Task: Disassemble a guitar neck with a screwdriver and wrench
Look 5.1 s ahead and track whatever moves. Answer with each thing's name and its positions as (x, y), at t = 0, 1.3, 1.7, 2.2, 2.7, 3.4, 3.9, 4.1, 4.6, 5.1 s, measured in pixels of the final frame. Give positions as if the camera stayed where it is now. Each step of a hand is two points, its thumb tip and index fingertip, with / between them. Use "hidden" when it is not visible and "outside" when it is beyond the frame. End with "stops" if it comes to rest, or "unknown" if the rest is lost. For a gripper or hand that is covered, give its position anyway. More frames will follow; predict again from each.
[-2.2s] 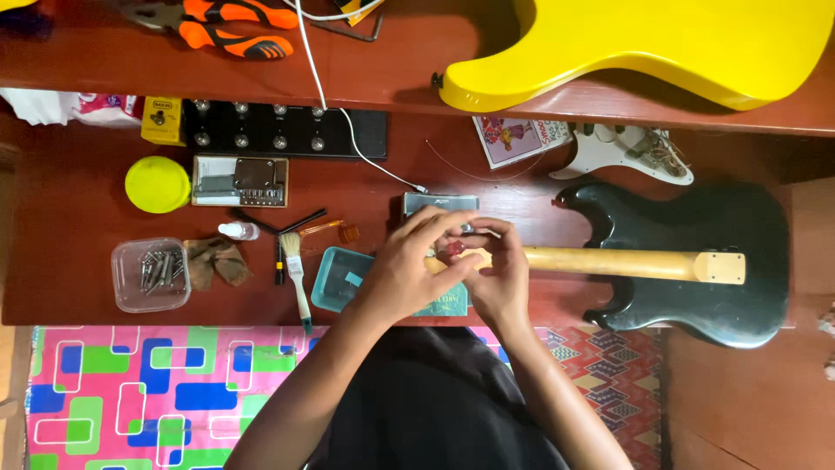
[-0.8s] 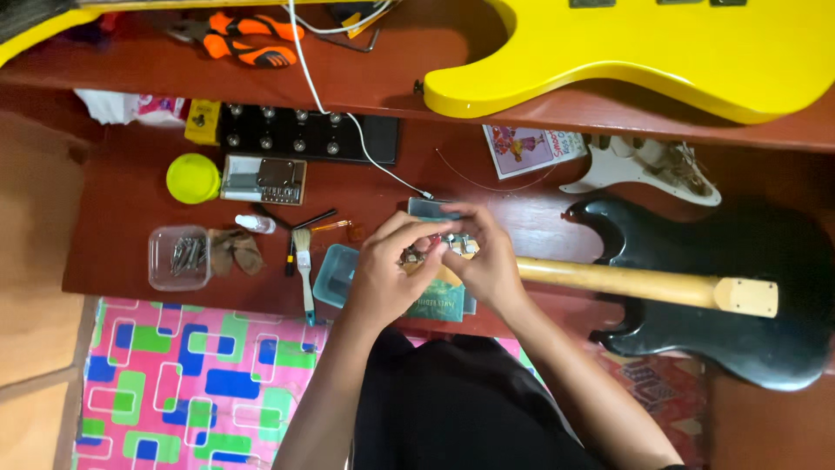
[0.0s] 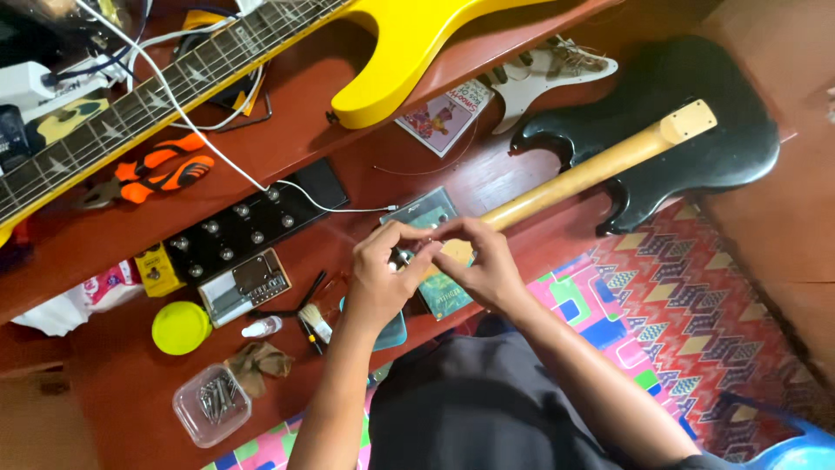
red-handled screwdriver: (425, 245) (483, 254) (498, 240) (454, 250) (449, 258) (438, 258) (420, 247) (418, 243) (408, 257) (418, 247)
teal plastic container: (384, 326) (384, 326) (384, 326) (384, 326) (367, 317) (343, 327) stops
left hand: (440, 246)/(433, 234) (424, 259)/(422, 259) (402, 288)/(398, 283) (363, 333)/(354, 329) (392, 324)/(374, 316) (403, 282)/(401, 268) (405, 253)/(407, 234) (411, 254)/(411, 240) (420, 255)/(398, 254) (400, 264)/(384, 236)
right hand: (430, 258)/(430, 224) (516, 261)/(509, 254) (514, 225)/(504, 224) (451, 248)/(448, 255) (448, 257)/(449, 266) (437, 256)/(438, 262) (415, 255)/(413, 245) (422, 257)/(426, 234) (411, 267)/(411, 250) (405, 263)/(403, 244)

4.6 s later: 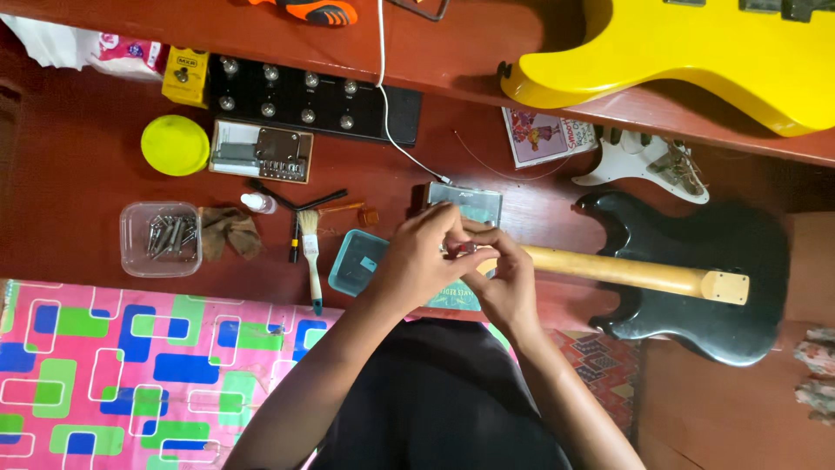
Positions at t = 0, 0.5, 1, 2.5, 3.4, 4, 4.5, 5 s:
red-handled screwdriver: (466, 248) (478, 244) (492, 249) (472, 236) (495, 257) (501, 277) (509, 241) (498, 256)
teal plastic container: (357, 264) (357, 264) (356, 268) (338, 264) stops
left hand: (483, 256)/(468, 242) (465, 252)/(467, 218) (331, 257)/(326, 251) (494, 241)/(490, 224) (437, 251)/(443, 245) (435, 247)/(435, 255) (441, 254)/(441, 252) (351, 276)/(350, 274)
right hand: (455, 255)/(468, 241) (455, 249)/(468, 232) (482, 251)/(496, 229) (468, 247)/(471, 221) (513, 269)/(513, 255) (525, 283)/(522, 275) (519, 234)/(513, 234) (519, 245)/(504, 250)

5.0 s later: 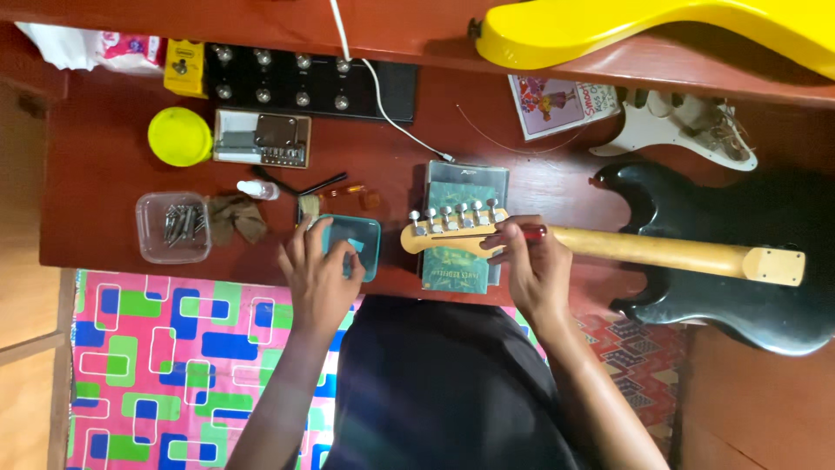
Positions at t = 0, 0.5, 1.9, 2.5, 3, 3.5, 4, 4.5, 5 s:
red-handled screwdriver: (493, 235) (469, 240) (459, 234) (440, 230) (422, 227) (436, 224) (424, 229) (428, 224) (420, 230)
left hand: (350, 259)/(348, 257) (350, 254)/(349, 246) (421, 237)/(427, 231) (437, 240)/(453, 233) (434, 234)/(436, 220) (427, 233)/(436, 211) (423, 234)/(425, 217) (439, 235)/(441, 210) (438, 234)/(432, 209)
right hand: (515, 222)/(502, 228) (478, 236)/(475, 236) (467, 231)/(466, 231) (446, 238)/(444, 231) (423, 235)/(437, 228) (425, 236)/(442, 219) (423, 238)/(444, 209) (429, 241)/(437, 212) (420, 243)/(417, 222)

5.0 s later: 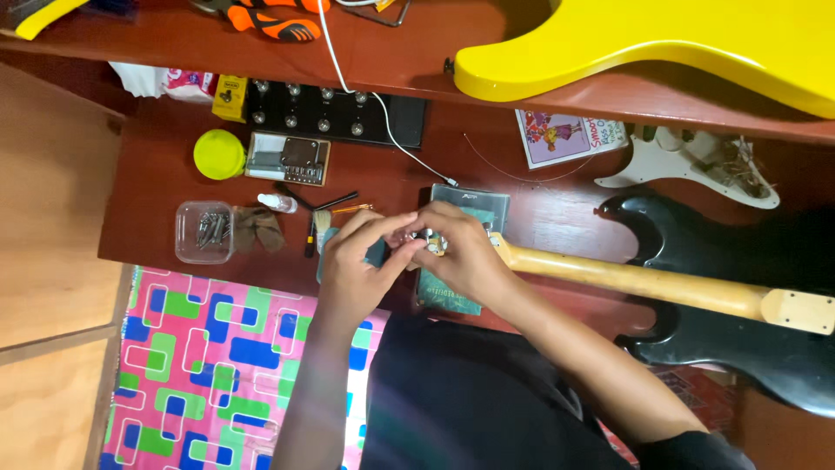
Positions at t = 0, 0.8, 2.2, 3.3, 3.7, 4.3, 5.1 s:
red-handled screwdriver: (402, 239) (455, 252) (476, 264) (366, 268) (316, 306) (284, 277) (359, 252)
teal plastic container: (350, 256) (350, 256) (350, 256) (289, 275) (275, 262) (242, 277) (272, 251)
crumpled brown cloth: (258, 228) (258, 228) (258, 228) (258, 228) (258, 228) (258, 228) (239, 206)
left hand: (417, 244)/(412, 220) (414, 262)/(420, 254) (342, 264)/(339, 260) (249, 273)/(253, 263) (232, 259)/(234, 254) (197, 278)/(204, 269) (234, 253)/(225, 239)
right hand: (404, 252)/(401, 232) (467, 253)/(460, 242) (499, 262)/(497, 258) (361, 235)/(359, 242) (274, 257)/(284, 261) (234, 224)/(263, 224) (326, 211)/(344, 207)

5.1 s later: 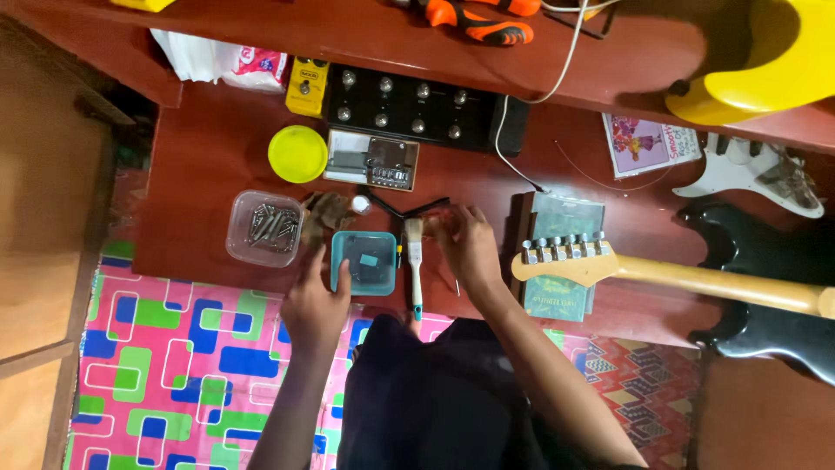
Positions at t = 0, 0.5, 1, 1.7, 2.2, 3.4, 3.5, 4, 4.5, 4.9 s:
black electric guitar with maple neck: (737, 287) (737, 287) (721, 285) (721, 279) (729, 275) stops
red-handled screwdriver: (451, 261) (438, 244) stops
black Y-shaped socket wrench: (402, 215) (402, 215) (402, 215) (402, 215) (402, 215) (402, 215) (402, 215) (407, 217) (418, 200) (476, 206)
left hand: (341, 268)/(326, 252) (481, 290)/(480, 265) (654, 288)/(678, 260) (662, 271)/(647, 263) (681, 298)/(667, 248) (429, 300)/(426, 279) (430, 301)/(427, 279) (405, 312)/(401, 293) (371, 294)/(371, 277) (376, 293)/(373, 270)
right hand: (434, 220)/(446, 216) (556, 270)/(556, 234) (715, 297)/(737, 261) (744, 291)/(735, 266) (733, 298)/(726, 256) (476, 222)/(471, 202) (472, 223)/(472, 202) (398, 236)/(412, 240) (411, 216)/(426, 224) (481, 239)/(480, 233)

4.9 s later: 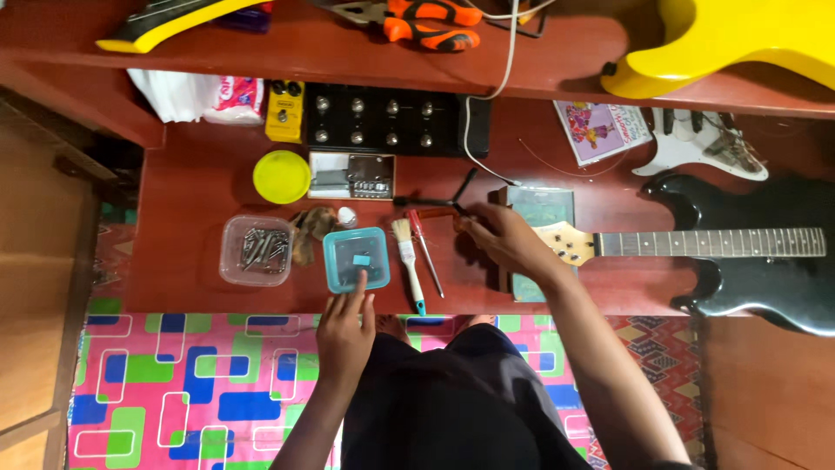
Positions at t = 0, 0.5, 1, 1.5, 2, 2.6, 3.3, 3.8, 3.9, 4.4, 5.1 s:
black Y-shaped socket wrench: (454, 202) (642, 247) (624, 250) (615, 251) (628, 247) (649, 235) (617, 252) (624, 274) (633, 285) (567, 263) (479, 232)
left hand: (370, 298)/(365, 276) (515, 288)/(516, 278) (647, 206)/(627, 175) (632, 215)/(598, 225) (622, 274)/(599, 279) (662, 275)/(630, 265) (625, 217)/(601, 248) (635, 275)/(625, 279) (643, 269)/(645, 280) (586, 253)/(569, 251) (489, 264)/(488, 260)
right hand: (462, 230)/(461, 227) (619, 258)/(609, 251) (604, 255)/(601, 251) (676, 262)/(651, 239) (660, 197)/(646, 191) (637, 247)/(657, 208) (667, 245)/(652, 249) (575, 208)/(569, 200) (565, 227)/(552, 218) (620, 231)/(613, 213) (583, 265)/(584, 260)

